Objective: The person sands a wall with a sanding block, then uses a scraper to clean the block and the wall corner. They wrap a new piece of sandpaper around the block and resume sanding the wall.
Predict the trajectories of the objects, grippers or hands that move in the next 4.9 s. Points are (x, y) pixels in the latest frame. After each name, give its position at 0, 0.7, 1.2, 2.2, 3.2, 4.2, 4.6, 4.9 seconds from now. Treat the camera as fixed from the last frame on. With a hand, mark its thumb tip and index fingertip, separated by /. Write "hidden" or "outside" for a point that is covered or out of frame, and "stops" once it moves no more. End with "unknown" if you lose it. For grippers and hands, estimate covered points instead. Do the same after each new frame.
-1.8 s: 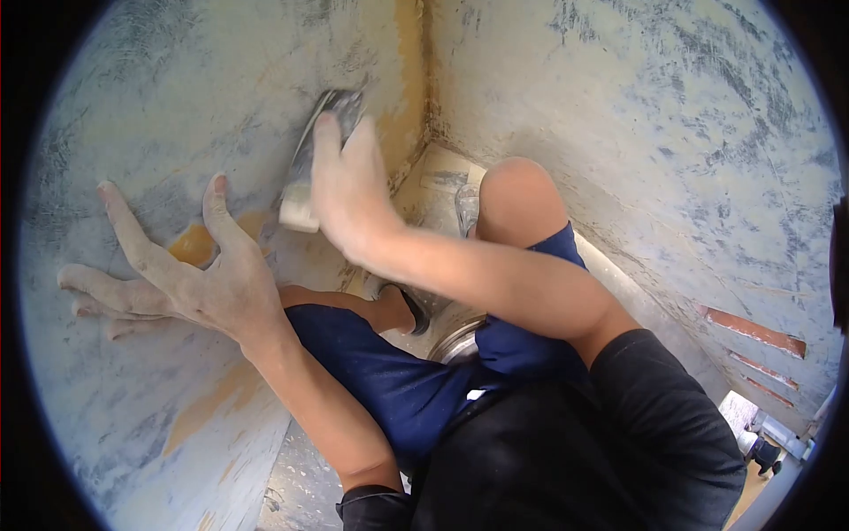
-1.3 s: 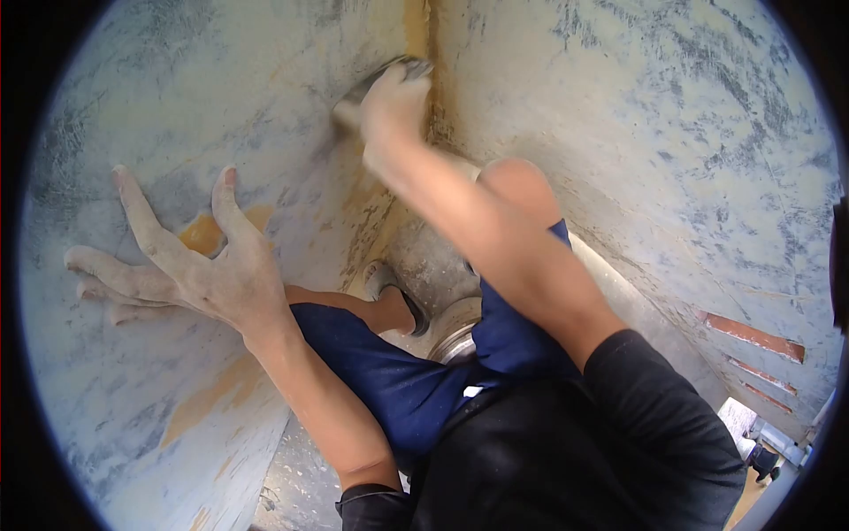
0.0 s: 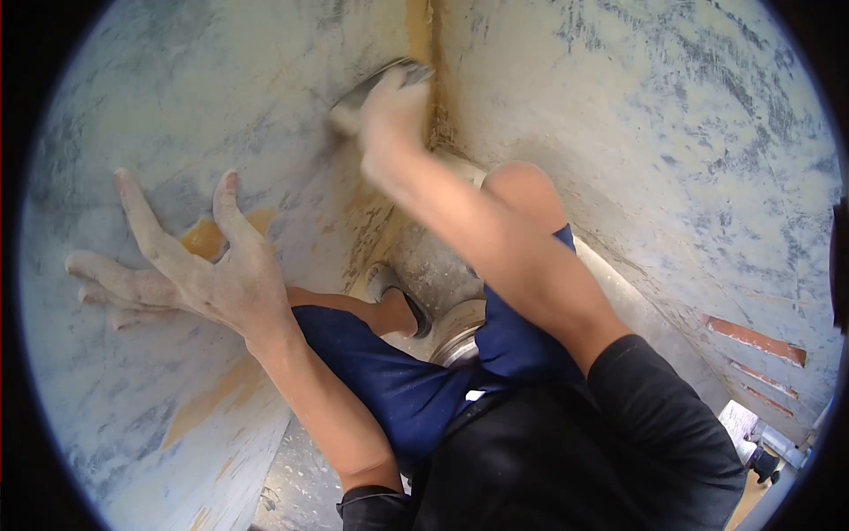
sanding block wrapped in dark sandpaper: (374, 93) (326, 150) (348, 130) (367, 116) (358, 127) (431, 102) (435, 115) (429, 92)
right hand: (391, 74)/(373, 83) (351, 111)/(356, 121) (368, 96)/(367, 113) (386, 83)/(364, 105) (381, 93)/(377, 107) (438, 83)/(424, 91) (436, 89)/(425, 103) (439, 59)/(418, 74)

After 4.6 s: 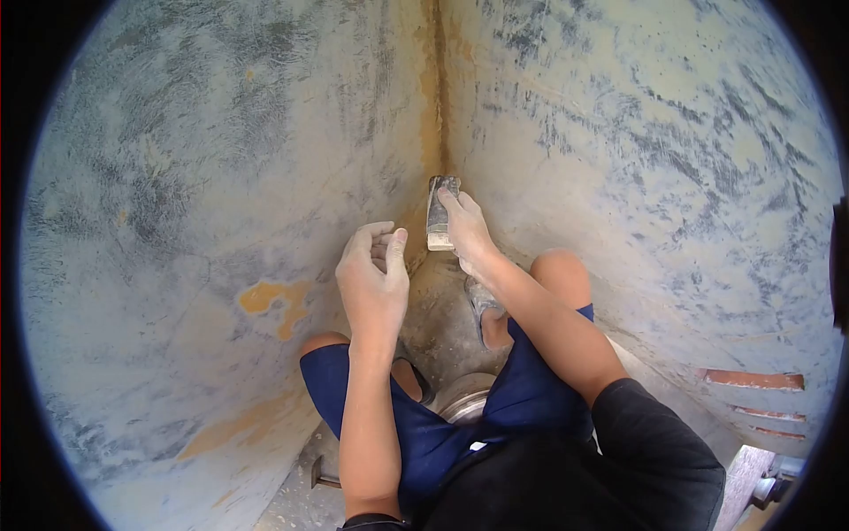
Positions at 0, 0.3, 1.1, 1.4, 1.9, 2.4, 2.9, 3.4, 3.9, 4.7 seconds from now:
sanding block wrapped in dark sandpaper: (442, 212) (436, 198) (438, 214) (428, 223) (432, 215) (430, 208) (429, 210) (415, 221) (414, 222) (410, 232)
left hand: (400, 232)/(387, 227) (414, 197)/(418, 204) (422, 196)/(429, 198) (411, 206)/(422, 214) (416, 196)/(417, 200) (410, 185)/(420, 185) (393, 196)/(410, 187) (400, 199)/(409, 192) (412, 206)/(410, 205) (415, 229)/(400, 212)
right hand: (443, 190)/(434, 202) (445, 169)/(428, 180) (445, 185)/(430, 219) (434, 192)/(413, 221) (444, 184)/(422, 202) (452, 180)/(428, 189) (457, 182)/(442, 188) (439, 200)/(431, 191) (409, 255)/(412, 234) (410, 255)/(406, 237)

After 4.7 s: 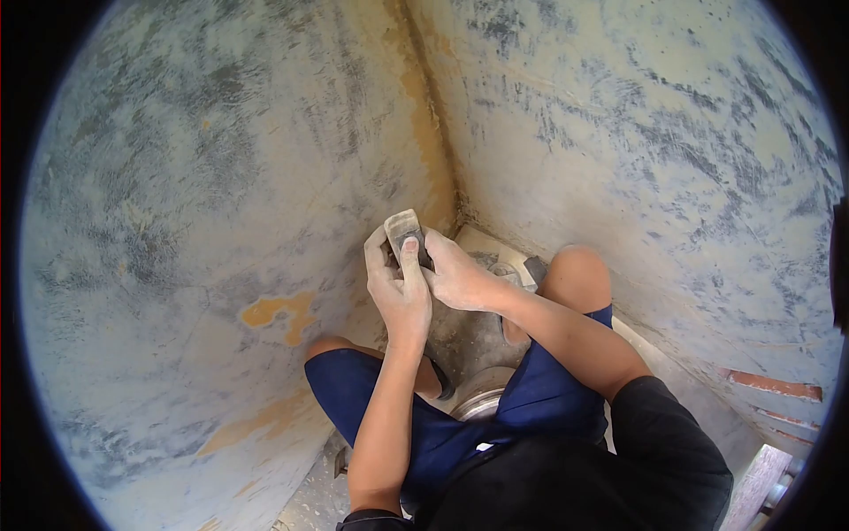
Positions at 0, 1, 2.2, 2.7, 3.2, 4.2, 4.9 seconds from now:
sanding block wrapped in dark sandpaper: (407, 239) (393, 226) (424, 230) (417, 237) (405, 248) (413, 241) (423, 229)
left hand: (409, 238)/(395, 221) (410, 221)/(396, 233) (307, 259)/(297, 261) (356, 240)/(344, 233) (358, 247)/(368, 219) (367, 235)/(363, 184) (365, 235)/(368, 182)
right hand: (409, 262)/(407, 243) (417, 263)/(417, 228) (433, 210)/(424, 222) (433, 224)/(420, 236) (422, 227)/(416, 239) (425, 217)/(426, 220) (438, 207)/(430, 215)

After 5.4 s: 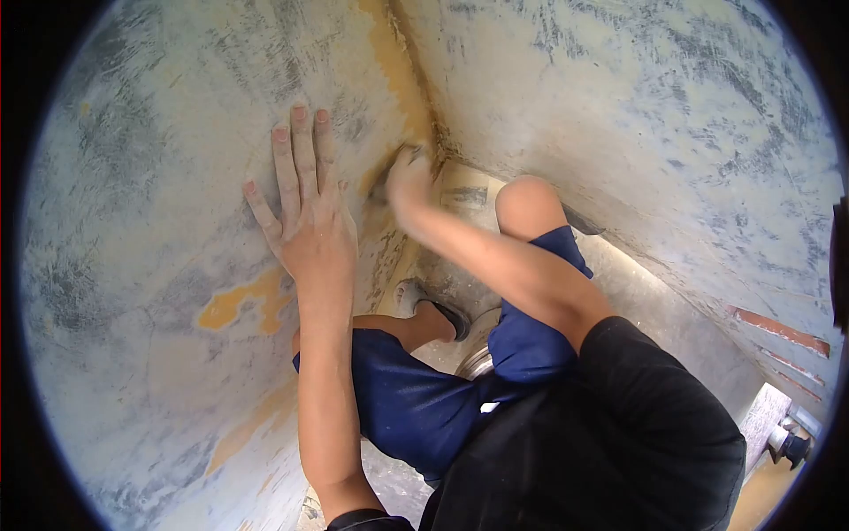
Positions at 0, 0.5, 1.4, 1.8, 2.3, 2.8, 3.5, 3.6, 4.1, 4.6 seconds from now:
sanding block wrapped in dark sandpaper: (391, 174) (391, 169) (388, 164) (409, 134) (390, 153) (407, 138) (405, 139) (390, 150) (407, 131) (394, 144)
right hand: (408, 148)/(400, 160) (407, 142)/(401, 149) (409, 137)/(395, 149) (425, 120)/(413, 119) (410, 136)/(397, 136) (423, 120)/(409, 125) (423, 115)/(409, 120) (408, 129)/(399, 137) (426, 121)/(412, 126) (424, 124)/(409, 125)

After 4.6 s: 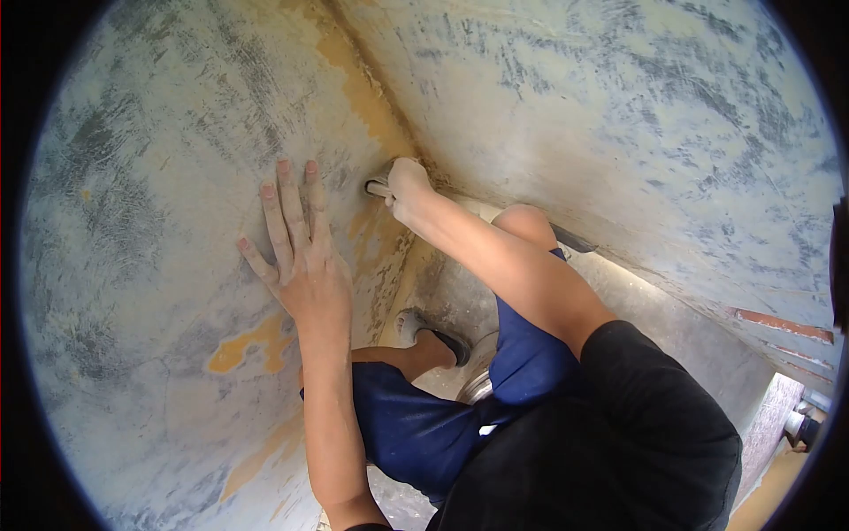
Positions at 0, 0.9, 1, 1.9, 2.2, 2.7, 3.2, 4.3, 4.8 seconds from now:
sanding block wrapped in dark sandpaper: (381, 185) (394, 175) (385, 184) (391, 174) (395, 169) (389, 182) (392, 172) (375, 198) (395, 175)
left hand: (315, 233)/(311, 173) (310, 234)/(311, 165) (307, 235)/(311, 164) (311, 239)/(315, 168) (313, 235)/(314, 166) (313, 234)/(318, 164) (311, 235)/(311, 161) (337, 226)/(351, 158) (334, 224)/(339, 162)
right hand: (408, 163)/(394, 164) (407, 160)/(399, 159) (403, 163)/(394, 162) (406, 160)/(392, 160) (413, 158)/(403, 156) (406, 165)/(398, 162) (407, 159)/(398, 157) (392, 176)/(382, 189) (407, 160)/(395, 166)

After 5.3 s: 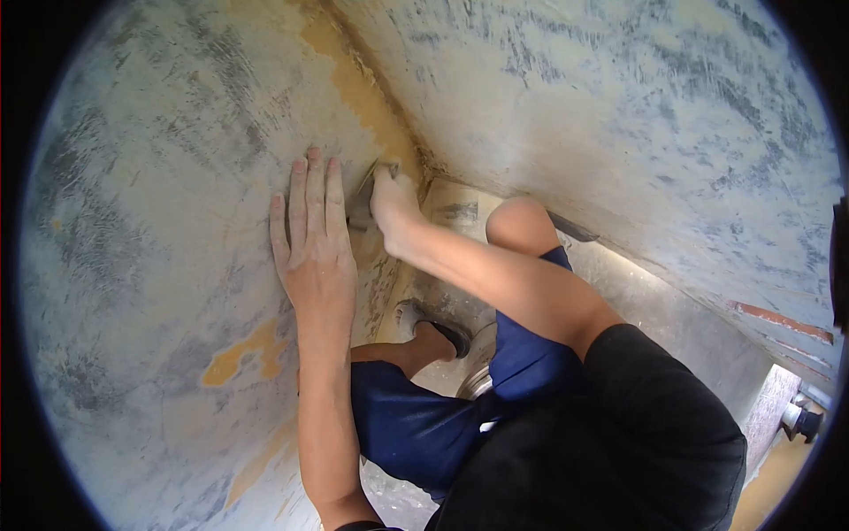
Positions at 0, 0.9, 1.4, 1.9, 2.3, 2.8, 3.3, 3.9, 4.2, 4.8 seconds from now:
sanding block wrapped in dark sandpaper: (367, 194) (372, 180) (394, 158) (376, 177) (378, 176) (390, 164) (403, 224) (458, 183) (439, 175) (407, 170)
left hand: (329, 222)/(333, 159) (318, 226)/(333, 179) (317, 235)/(336, 183) (316, 232)/(336, 182) (321, 225)/(340, 177) (317, 228)/(335, 181) (328, 238)/(343, 206) (360, 217)/(349, 209) (371, 183)/(388, 196) (430, 195)/(404, 189)
right hand: (387, 173)/(379, 173) (393, 164)/(382, 167) (405, 154)/(394, 162) (391, 157)/(372, 164) (393, 162)/(377, 161) (408, 148)/(387, 150) (401, 200)/(394, 212) (433, 144)/(436, 188) (417, 136)/(411, 180) (415, 124)/(390, 133)

